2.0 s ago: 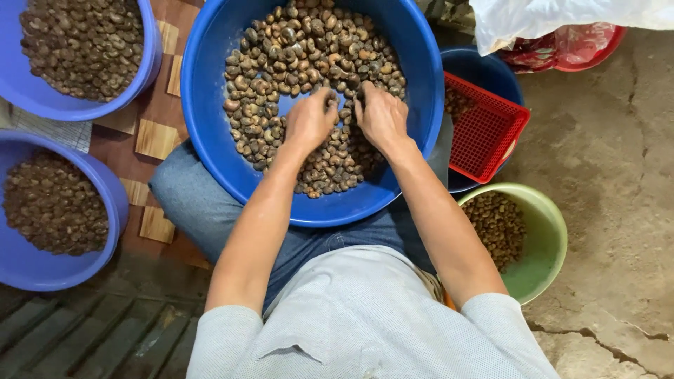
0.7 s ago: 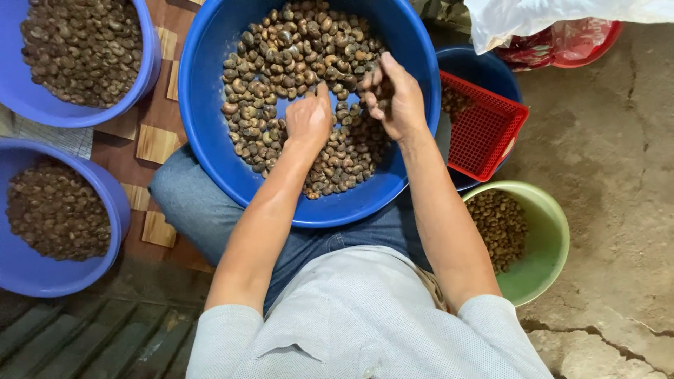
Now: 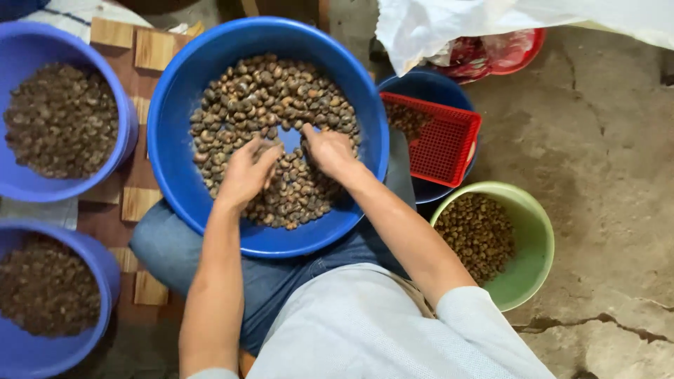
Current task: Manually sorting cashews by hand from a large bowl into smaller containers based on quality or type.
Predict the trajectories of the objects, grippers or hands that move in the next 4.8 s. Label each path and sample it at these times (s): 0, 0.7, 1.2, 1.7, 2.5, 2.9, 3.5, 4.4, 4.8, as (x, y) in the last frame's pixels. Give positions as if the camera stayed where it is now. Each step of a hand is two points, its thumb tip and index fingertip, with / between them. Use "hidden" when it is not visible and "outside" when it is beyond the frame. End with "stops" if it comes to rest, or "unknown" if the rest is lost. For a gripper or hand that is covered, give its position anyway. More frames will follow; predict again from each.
handful of cashews: (291, 155) (253, 182) (281, 175) (301, 167) (439, 152) hidden hidden hidden hidden
left hand: (276, 147)/(277, 150) (253, 161)/(263, 161) (273, 156)/(280, 152) (233, 154)/(247, 145) (251, 161)/(256, 158) (230, 167)/(228, 165) (258, 163)/(259, 157) (256, 152)/(252, 153) (232, 126)/(246, 133)
right hand: (309, 144)/(311, 136) (294, 145)/(302, 144) (282, 143)/(267, 153) (299, 140)/(290, 152) (462, 134)/(455, 138) (431, 129)/(434, 121) (328, 160)/(322, 153) (281, 156)/(275, 148) (283, 123)/(282, 124)

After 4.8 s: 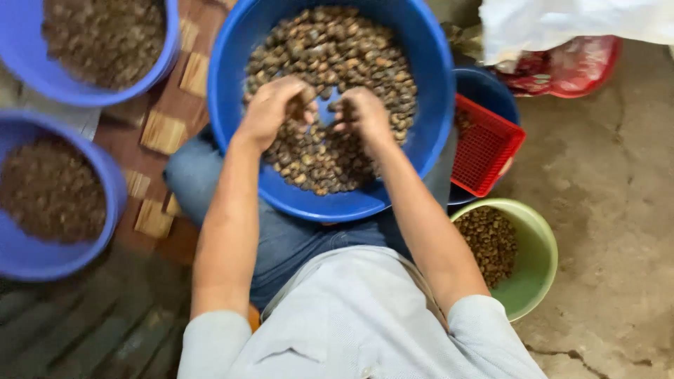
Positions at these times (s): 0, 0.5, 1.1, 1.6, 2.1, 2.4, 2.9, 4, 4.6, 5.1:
handful of cashews: hidden hidden hidden hidden (328, 128) (330, 131) (332, 134) hidden (334, 125) (342, 127)
left hand: (302, 82)/(311, 93) (294, 108)/(288, 112) (299, 121)/(288, 121) (301, 96)/(293, 91) (308, 112)/(306, 110) (305, 131)/(304, 123) (304, 132)/(296, 128) (290, 116)/(279, 107) (290, 112)/(277, 99) (291, 116)/(278, 105)
right hand: (345, 94)/(342, 95) (312, 119)/(322, 119) (309, 123)/(322, 121) (308, 120)/(317, 127) (327, 97)/(318, 110) (333, 99)/(325, 114) (334, 103)/(326, 114) (313, 120)/(316, 121) (331, 98)/(327, 102) (346, 95)/(342, 108)

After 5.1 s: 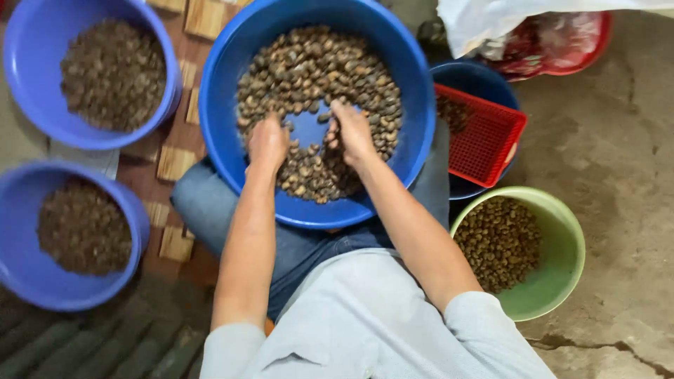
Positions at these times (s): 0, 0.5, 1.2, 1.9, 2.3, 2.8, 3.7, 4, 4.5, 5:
handful of cashews: (335, 133) (335, 128) (335, 121) (328, 108) (332, 112) (337, 118) (401, 118) (487, 137) (457, 173) hidden
left hand: (286, 129)/(273, 120) (292, 110)/(285, 106) (267, 100)/(276, 105) (294, 139)/(284, 130) (302, 142)/(293, 126) (298, 120)/(292, 119) (306, 110)/(306, 103) (322, 99)/(314, 80) (353, 119)/(350, 87) (294, 162)/(298, 141)
right hand: (335, 101)/(332, 114) (320, 124)/(324, 110) (329, 97)/(325, 103) (317, 109)/(322, 100) (317, 114)/(319, 100) (334, 94)/(323, 98) (409, 79)/(394, 97) (509, 116)/(491, 123) (470, 160)/(460, 161) (478, 142)/(483, 153)

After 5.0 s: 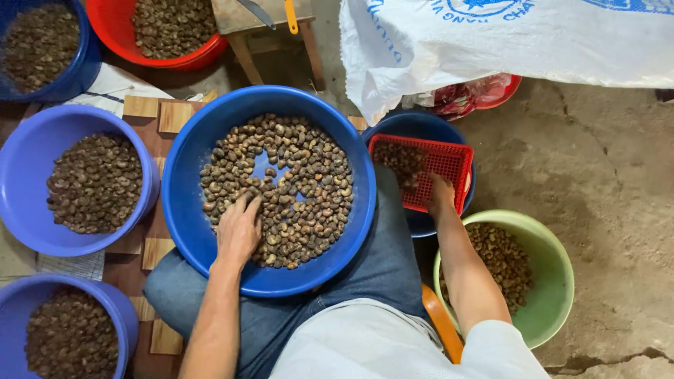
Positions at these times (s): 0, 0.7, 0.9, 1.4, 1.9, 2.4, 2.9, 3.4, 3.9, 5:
left hand: (260, 218)/(260, 199) (259, 213)/(256, 204) (259, 213)/(252, 205) (255, 209)/(263, 209) stops
right hand: (426, 166)/(438, 175) (290, 201)/(283, 188) (289, 207)/(278, 196) (290, 207)/(282, 201) (291, 206)/(289, 205) (294, 207)/(295, 203) (274, 195)/(278, 204) (291, 209)/(288, 207) (289, 209)/(281, 204) (286, 215)/(282, 203)

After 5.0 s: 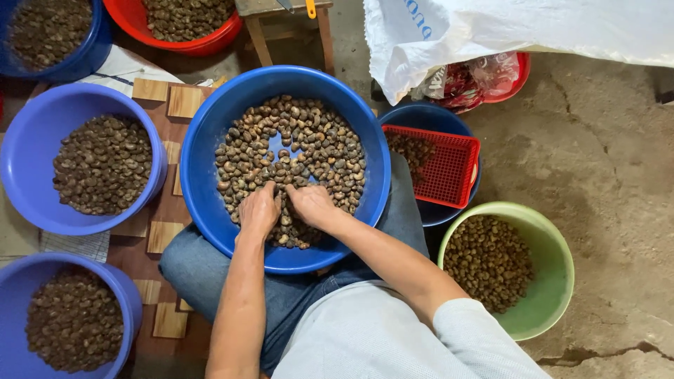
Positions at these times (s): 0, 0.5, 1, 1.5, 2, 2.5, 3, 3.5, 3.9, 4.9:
left hand: (278, 197)/(274, 195) (278, 198)/(274, 196) (276, 202)/(270, 194) (274, 207)/(267, 203) (273, 206)/(267, 203) (274, 203)/(268, 199) (282, 211)/(277, 207) (283, 212)/(286, 208) (275, 190)/(285, 191) (272, 207)/(274, 206)
right hand: (296, 201)/(291, 188) (289, 202)/(296, 191) (282, 180)/(290, 192) (297, 203)/(296, 197) (297, 202)/(296, 194) (287, 194)/(290, 196) (296, 168)/(303, 183) (304, 191)/(305, 185) (310, 192)/(307, 185) (292, 195)/(290, 195)

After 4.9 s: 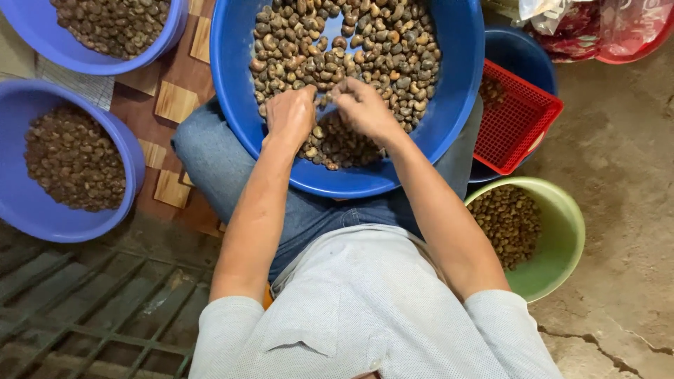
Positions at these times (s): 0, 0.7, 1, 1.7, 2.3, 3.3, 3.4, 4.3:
left hand: (305, 105)/(308, 105) (320, 113)/(323, 105) (320, 113)/(319, 105) (337, 103)/(335, 102) (329, 103)/(329, 98) (330, 114)/(323, 108) stops
right hand: (338, 101)/(335, 99) (336, 105)/(337, 97) (336, 114)/(344, 107) (366, 64)/(365, 80) (352, 101)/(349, 95) (348, 111)/(351, 99) (347, 111)/(349, 100) (349, 105)/(350, 99)

